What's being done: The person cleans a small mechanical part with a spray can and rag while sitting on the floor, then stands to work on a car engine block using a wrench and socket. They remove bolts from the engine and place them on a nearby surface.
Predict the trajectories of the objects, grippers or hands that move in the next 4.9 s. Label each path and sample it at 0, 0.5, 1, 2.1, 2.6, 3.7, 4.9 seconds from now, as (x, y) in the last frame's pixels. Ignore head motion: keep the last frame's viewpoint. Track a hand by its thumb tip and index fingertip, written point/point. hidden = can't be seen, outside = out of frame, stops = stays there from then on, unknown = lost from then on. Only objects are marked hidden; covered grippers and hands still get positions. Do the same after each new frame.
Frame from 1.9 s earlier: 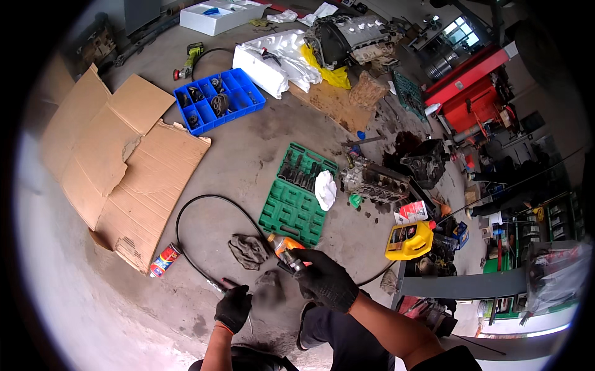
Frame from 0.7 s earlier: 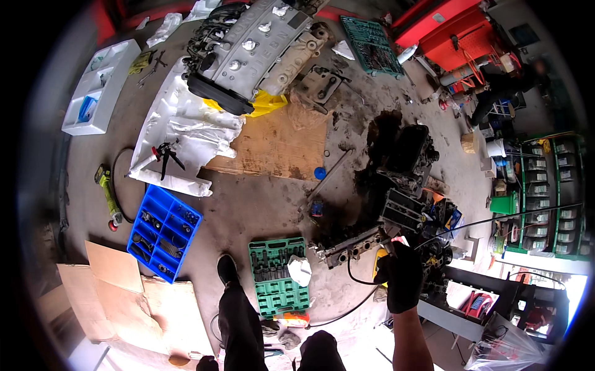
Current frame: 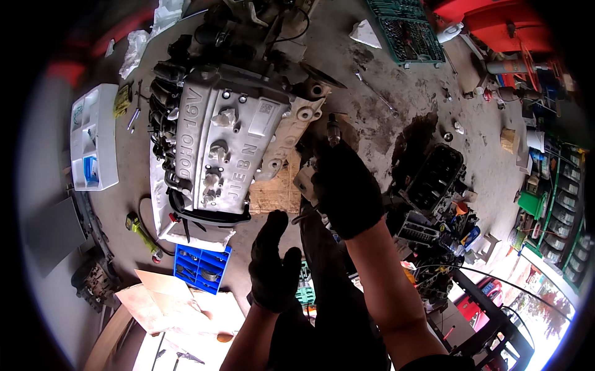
oxygen sensor with black cable: (327, 162) (319, 103) hidden (306, 150) (312, 146) (293, 132) (297, 138)
left hand: (293, 247)/(282, 220) (317, 171)/(311, 156) (328, 133)/(323, 132) (299, 107)/(285, 98) (308, 91)/(302, 95) (310, 99)/(298, 101) (303, 101)/(294, 107)
right hand: (350, 154)/(337, 144) (307, 113)/(304, 107) (317, 128)/(322, 112) (358, 256)/(338, 233) (341, 248)/(324, 223) (311, 255)/(299, 253) (320, 248)/(292, 246)

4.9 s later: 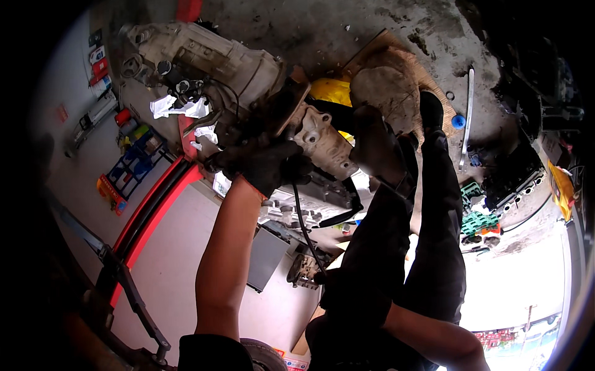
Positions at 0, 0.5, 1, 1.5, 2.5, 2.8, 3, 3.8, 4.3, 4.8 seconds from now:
oxygen sensor with black cable: (297, 202) (311, 199) (292, 209) (297, 204) (324, 203) (313, 205) (293, 202) (326, 196) (314, 202) (294, 208)
left hand: (292, 143)/(300, 141) (289, 141)/(298, 141) (290, 155)/(301, 158) (283, 138)/(305, 139) (292, 137)/(294, 133) (291, 135)/(303, 141) (293, 133)/(295, 132) (292, 138)/(298, 135) (286, 130)/(299, 132) (288, 131)/(299, 131)
right hand: (330, 285)/(321, 282) (351, 292)/(343, 274) (339, 297)/(322, 275) (342, 299)/(327, 274) (333, 289)/(309, 287) (323, 297)/(300, 305) (334, 278)/(333, 266) (338, 273)/(324, 275) (330, 281)/(319, 285) (346, 283)/(337, 265)

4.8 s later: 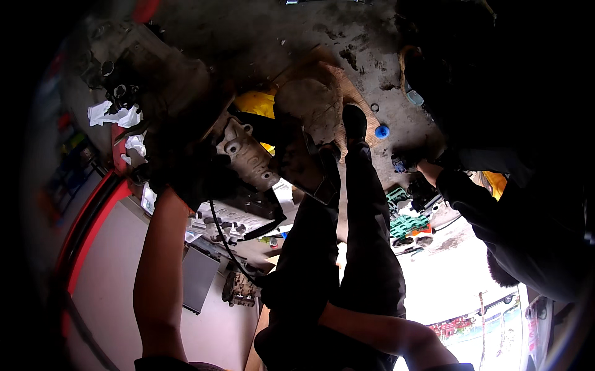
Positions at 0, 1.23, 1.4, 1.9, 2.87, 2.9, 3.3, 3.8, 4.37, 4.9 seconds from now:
oxygen sensor with black cable: (215, 218) (238, 204) (237, 209) (213, 196) (213, 196) (213, 196) hidden hidden hidden hidden
left hand: (210, 142)/(220, 142) (232, 140)/(238, 145) (227, 143)/(227, 144) (290, 256)/(285, 245) (313, 256)/(316, 262) (313, 254)/(316, 259) (320, 165)/(324, 181) outside unknown
right hand: (276, 291)/(264, 275) (267, 283)/(266, 289) (263, 285)/(266, 288) (327, 224)/(325, 218) (467, 166)/(461, 161) (469, 162)/(464, 159) (511, 123)/(506, 121) (532, 53)/(527, 55) (543, 59)/(542, 65) unknown

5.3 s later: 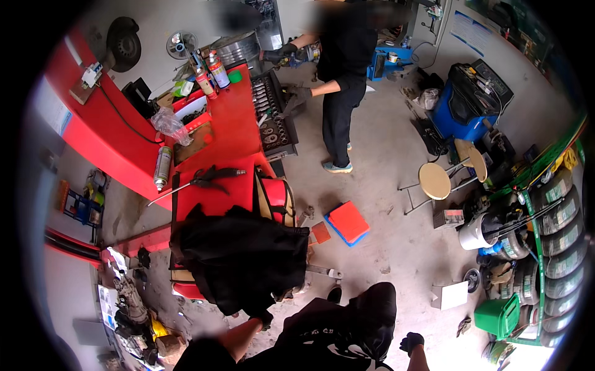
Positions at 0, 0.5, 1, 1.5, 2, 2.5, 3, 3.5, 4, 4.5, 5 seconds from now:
left hand: (273, 318)/(273, 323) (314, 314)/(316, 316) (343, 285)/(341, 288) (349, 278)/(353, 278) (439, 237)/(438, 240) (422, 217)/(424, 220) (422, 227)/(423, 234) (421, 236)/(419, 242) (421, 252)/(422, 251) (384, 219)/(383, 218) (381, 196)/(382, 195)
right hand: (408, 335)/(405, 336) (431, 235)/(431, 239) (411, 172)/(410, 174) (302, 83)/(296, 85) (259, 98)/(253, 99) (275, 95)/(267, 94) (292, 110)/(295, 117) (299, 119)/(304, 125) (303, 131)/(305, 134) (313, 176)/(315, 176) (294, 171)/(295, 171)

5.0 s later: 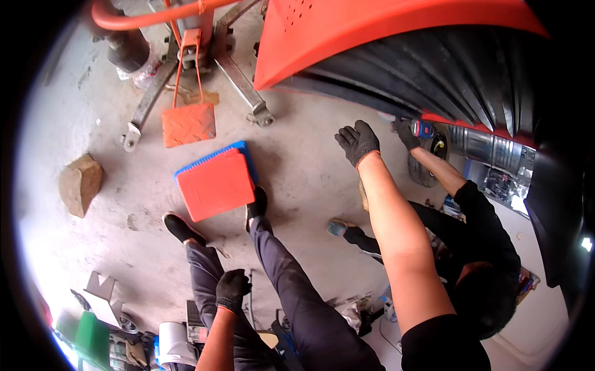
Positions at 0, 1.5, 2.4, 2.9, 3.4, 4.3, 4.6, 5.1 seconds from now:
left hand: (240, 273)/(243, 271) (245, 262)/(246, 257) (149, 353)/(145, 348) (161, 348)/(164, 349) (90, 326)/(103, 327) unknown
right hand: (359, 120)/(353, 123) (332, 160)/(334, 158) outside (300, 262)/(289, 250) unknown

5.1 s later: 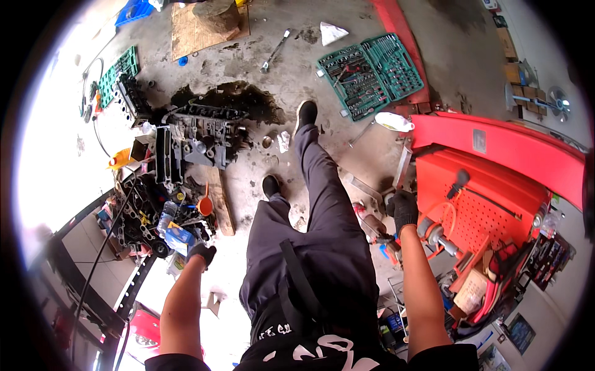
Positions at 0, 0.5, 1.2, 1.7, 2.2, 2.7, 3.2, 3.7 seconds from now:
chrome ratchet wrench: hidden (359, 62) (359, 62) (359, 62) (359, 62) (360, 32) outside outside
red and black hand tool: (351, 70) (351, 70) (362, 76) (367, 65) (366, 58) (366, 58) hidden hidden
left hand: (214, 249)/(205, 253) (241, 201)/(239, 211) (305, 84)/(299, 89) (314, 61)/(310, 63) (314, 63)/(311, 65) (313, 55)/(311, 58) outside outside
right hand: (394, 195)/(395, 199) (341, 94)/(342, 95) (351, 88)/(357, 93) (361, 87)/(366, 91) (340, 88)/(348, 92) (370, 82)/(366, 85) (349, 10)/(351, 13) outside

